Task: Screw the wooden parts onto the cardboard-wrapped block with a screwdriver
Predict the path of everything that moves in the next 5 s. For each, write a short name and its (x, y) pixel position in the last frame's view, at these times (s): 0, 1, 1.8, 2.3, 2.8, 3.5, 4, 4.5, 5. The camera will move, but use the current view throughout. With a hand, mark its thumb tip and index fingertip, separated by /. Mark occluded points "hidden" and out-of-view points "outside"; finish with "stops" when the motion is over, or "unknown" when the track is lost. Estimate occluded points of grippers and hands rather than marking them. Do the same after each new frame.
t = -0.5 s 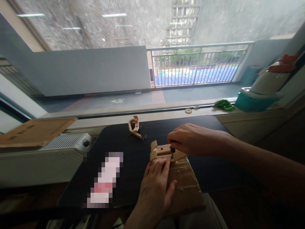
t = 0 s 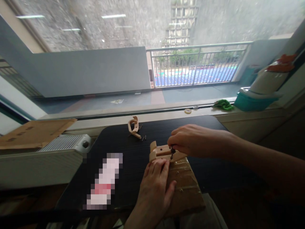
right hand: (176, 147)/(176, 151) (174, 145)/(174, 150) (176, 149)/(178, 154) (173, 143)/(174, 148) (174, 149)/(176, 153) (171, 144)/(177, 146) (171, 142)/(176, 146) (178, 147)/(177, 151) (175, 146)/(176, 149)

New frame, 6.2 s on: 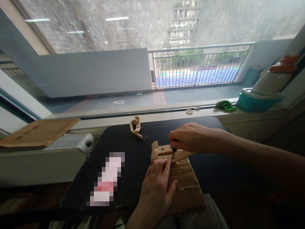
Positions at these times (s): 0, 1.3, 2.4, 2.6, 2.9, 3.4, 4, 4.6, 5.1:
right hand: (174, 143)/(178, 145) (178, 146)/(177, 150) (177, 146)/(176, 151) (176, 144)/(176, 149) (172, 143)/(178, 145) (173, 147)/(177, 150) (174, 147)/(180, 147) (172, 144)/(177, 148) (181, 147)/(181, 152)

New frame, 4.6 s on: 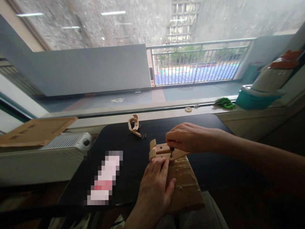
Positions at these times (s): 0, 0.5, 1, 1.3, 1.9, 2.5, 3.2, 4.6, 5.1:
right hand: (170, 143)/(174, 146) (179, 146)/(179, 151) (173, 143)/(176, 148) (173, 141)/(177, 144) (172, 141)/(175, 145) (177, 147)/(176, 151) (172, 144)/(175, 145) (174, 143)/(174, 148) (170, 142)/(175, 145)

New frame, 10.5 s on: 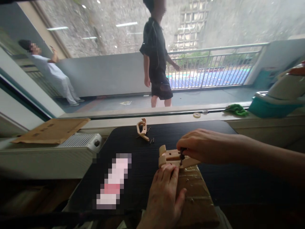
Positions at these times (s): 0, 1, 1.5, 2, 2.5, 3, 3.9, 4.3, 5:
right hand: (186, 151)/(186, 155) (186, 150)/(189, 155) (189, 153)/(188, 156) (183, 150)/(185, 151) (190, 154)/(191, 158) (184, 150)/(188, 153) (187, 151)/(188, 153) (193, 153)/(191, 159) (187, 152)/(188, 153)

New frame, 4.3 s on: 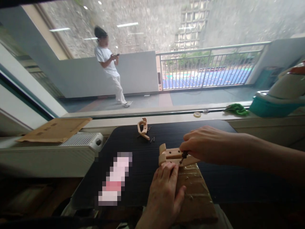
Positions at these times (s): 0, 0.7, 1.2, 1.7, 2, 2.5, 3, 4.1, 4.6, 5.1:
right hand: (192, 151)/(191, 157) (186, 150)/(187, 151) (187, 152)/(188, 156) (188, 148)/(189, 151) (190, 153)/(188, 156) (183, 148)/(186, 147) (184, 152)/(185, 154) (182, 151)/(187, 154) (190, 154)/(191, 159) (180, 149)/(183, 150)

